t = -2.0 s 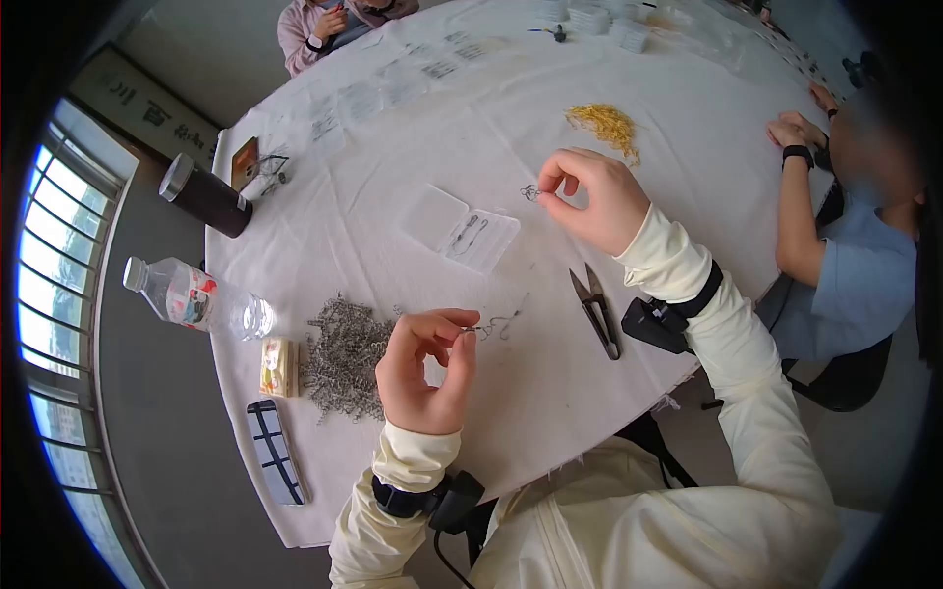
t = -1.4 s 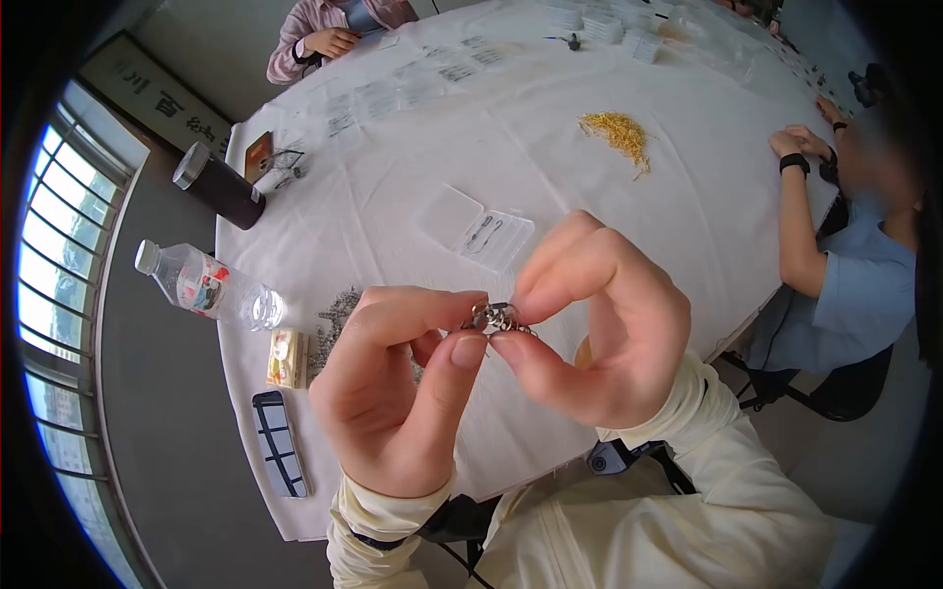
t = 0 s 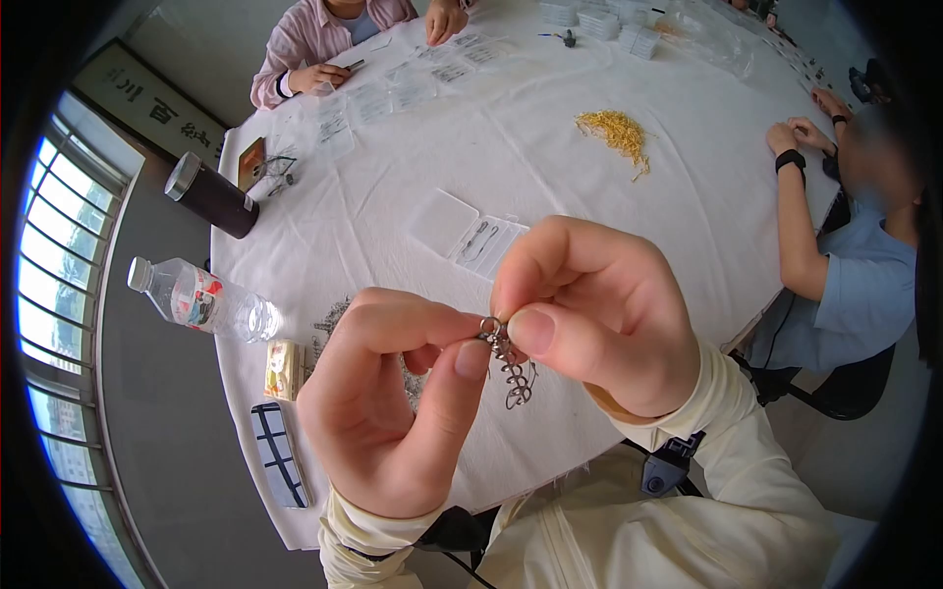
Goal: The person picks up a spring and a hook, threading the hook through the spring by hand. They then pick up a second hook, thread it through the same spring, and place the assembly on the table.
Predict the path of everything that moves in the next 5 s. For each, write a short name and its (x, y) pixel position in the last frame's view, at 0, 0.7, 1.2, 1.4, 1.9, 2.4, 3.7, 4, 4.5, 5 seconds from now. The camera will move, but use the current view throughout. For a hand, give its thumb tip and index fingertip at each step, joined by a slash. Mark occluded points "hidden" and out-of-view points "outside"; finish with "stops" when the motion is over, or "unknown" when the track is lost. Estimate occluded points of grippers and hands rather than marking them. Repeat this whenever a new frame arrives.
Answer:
metal spring with hooks attached: (511, 364) (517, 367) (515, 367) (559, 265) (572, 221) stops
small metal coil spring: (497, 348) (499, 349) (497, 351) (487, 353) (454, 304) hidden (486, 302) (490, 308) (502, 336) (512, 358)
left hand: (474, 351)/(460, 328) (478, 357)/(460, 332) (479, 358)/(461, 333) (473, 333)/(464, 313) (434, 279)/(448, 269) (484, 286)/(496, 270) (463, 319)/(464, 309) (472, 325)/(467, 307) (466, 321)/(478, 297) (493, 358)/(490, 341)
right hand: (519, 332)/(504, 311) (533, 324)/(506, 311) (525, 328)/(490, 313) (572, 233)/(548, 221) (559, 187)/(561, 176) (508, 298)/(509, 280) (507, 312)/(499, 304) (511, 315)/(498, 310) (515, 337)/(488, 333) (518, 338)/(486, 348)

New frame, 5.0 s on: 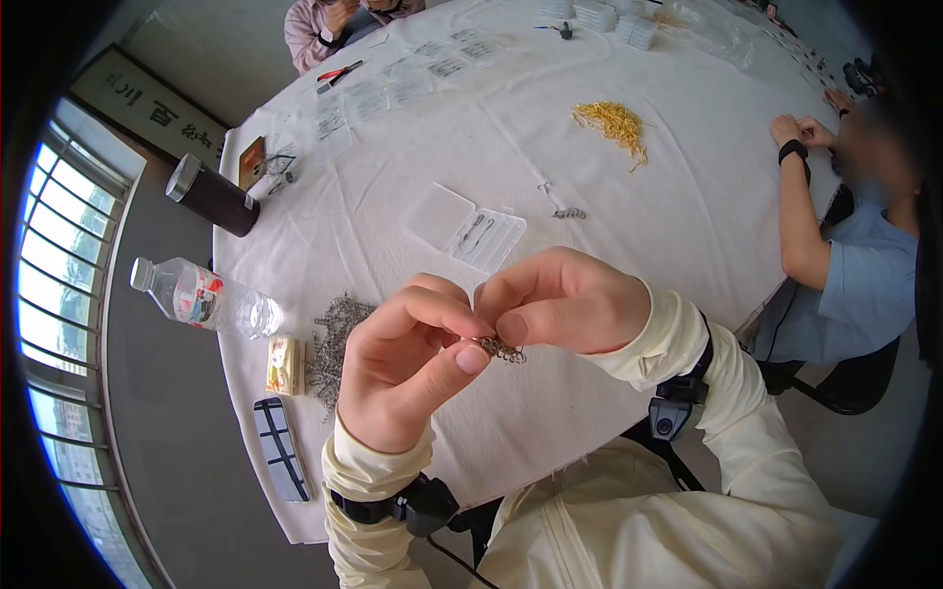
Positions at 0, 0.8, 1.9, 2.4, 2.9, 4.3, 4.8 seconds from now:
small metal coil spring: (500, 349) (490, 330) (462, 339) (462, 341) (461, 340) (472, 352) (469, 346)
fishing hooks on short line: hidden hidden (508, 331) (511, 332) (509, 327) (469, 324) (475, 325)
left hand: (480, 349)/(476, 332) (477, 337)/(463, 322) (450, 331)/(442, 322) (449, 332)/(442, 323) (442, 333)/(440, 324) (441, 339)/(450, 334) (436, 337)/(445, 328)
right hand: (505, 329)/(475, 340) (510, 309)/(508, 299) (520, 322)/(510, 319) (516, 325)/(513, 317) (529, 324)/(524, 318) (483, 322)/(483, 312) (488, 318)/(476, 298)

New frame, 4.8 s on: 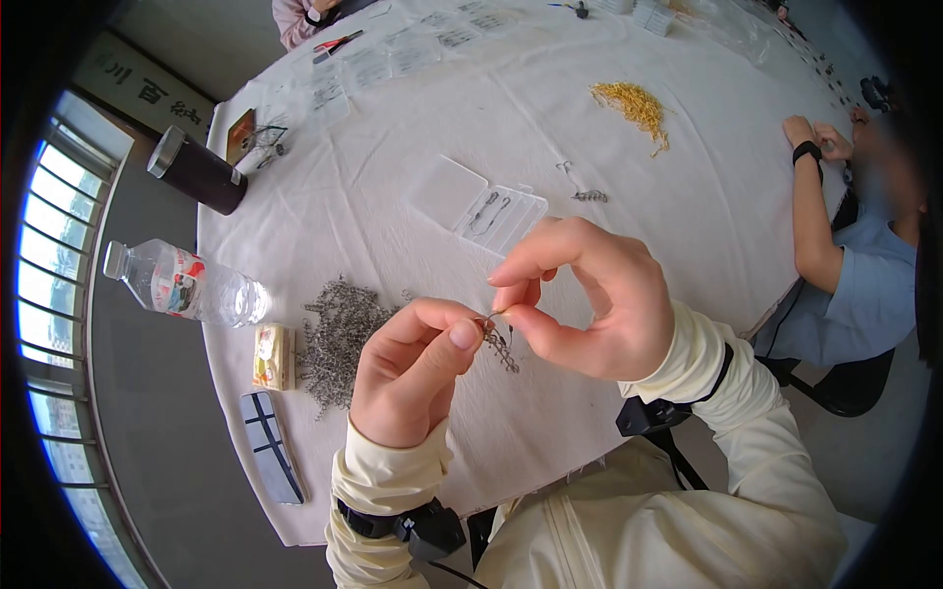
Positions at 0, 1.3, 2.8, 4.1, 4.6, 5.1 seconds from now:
left hand: (460, 334)/(469, 323) (458, 335)/(476, 321) (463, 336)/(474, 323) (483, 345)/(484, 323) stops

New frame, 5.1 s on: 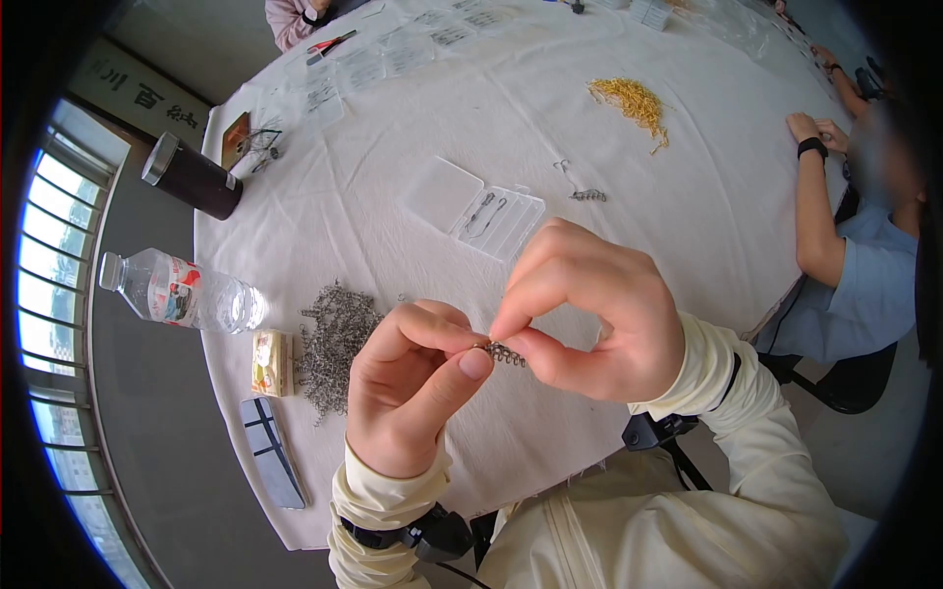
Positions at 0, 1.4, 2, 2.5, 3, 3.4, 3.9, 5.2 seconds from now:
fishing hooks on short line: (494, 342) (504, 338) (514, 338) (522, 335) (508, 343) (498, 348) (503, 346) (510, 347)
left hand: (482, 358)/(463, 350) (490, 356)/(480, 335) unknown
right hand: (527, 330)/(514, 328) (527, 336)/(518, 326) (527, 333)/(517, 322) (522, 332)/(516, 324) (522, 344)/(511, 335) (525, 342)/(519, 336) (537, 351)/(520, 358) (545, 368)/(533, 371)

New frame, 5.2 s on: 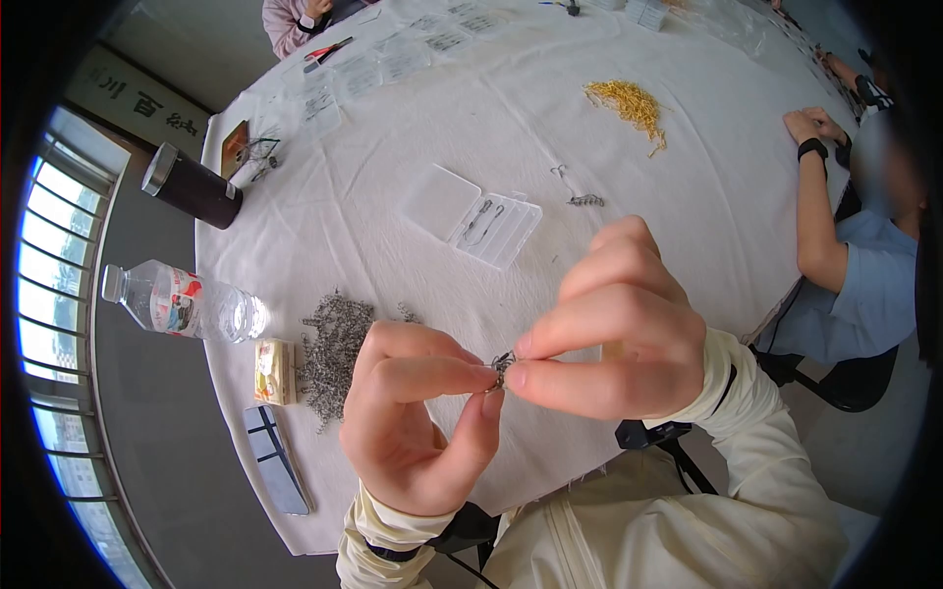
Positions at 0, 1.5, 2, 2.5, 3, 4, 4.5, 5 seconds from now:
left hand: (489, 390)/(477, 376) (489, 386)/(472, 357) (488, 381)/(474, 357) (476, 377)/(464, 364) (480, 381)/(469, 362) (479, 374)/(464, 360) stops
right hand: (540, 379)/(526, 384) (527, 361)/(524, 344) (523, 361)/(523, 345) (520, 370)/(514, 358) (517, 368)/(514, 358) (518, 364)/(515, 353) stops

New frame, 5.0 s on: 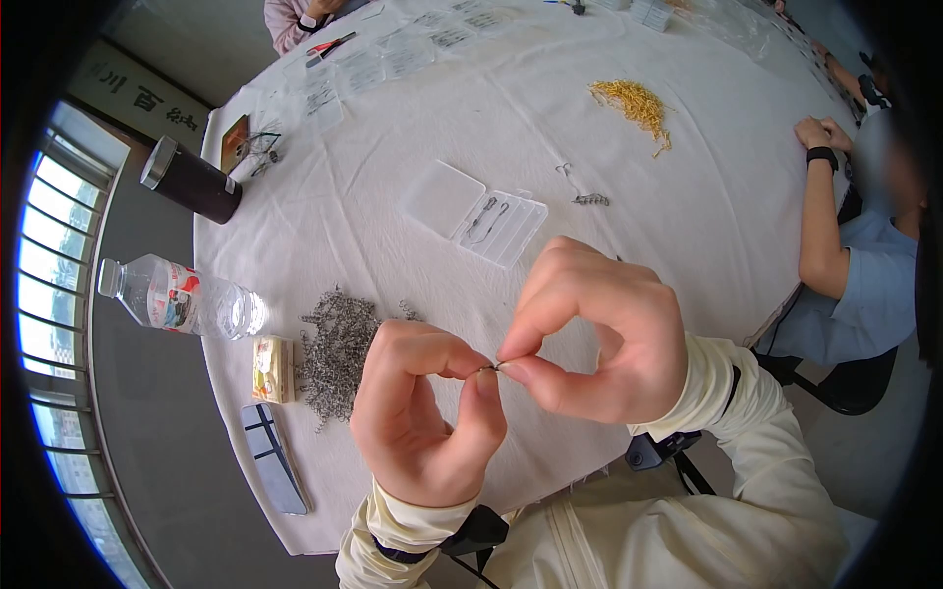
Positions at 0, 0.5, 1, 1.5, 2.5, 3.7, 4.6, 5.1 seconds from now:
small metal coil spring: (488, 370) (485, 367) (488, 371) (496, 374) (504, 386) stops
fishing hooks on short line: (501, 364) (495, 368) (496, 350) (505, 358) (506, 361) (510, 368) (519, 378) (516, 375)
left hand: (482, 383)/(466, 363) (483, 375)/(463, 360) (482, 379)/(467, 363) (492, 382)/(476, 366) (500, 389)/(484, 376) (502, 390)/(487, 376) (501, 395)/(485, 378) (501, 387)/(485, 372)
right hand: (527, 360)/(523, 352) (527, 362)/(518, 356) (533, 359)/(514, 362) (533, 359)/(541, 359) (546, 371)/(536, 388) (546, 381)/(548, 390) (544, 376)/(536, 366) (541, 370)/(535, 360)

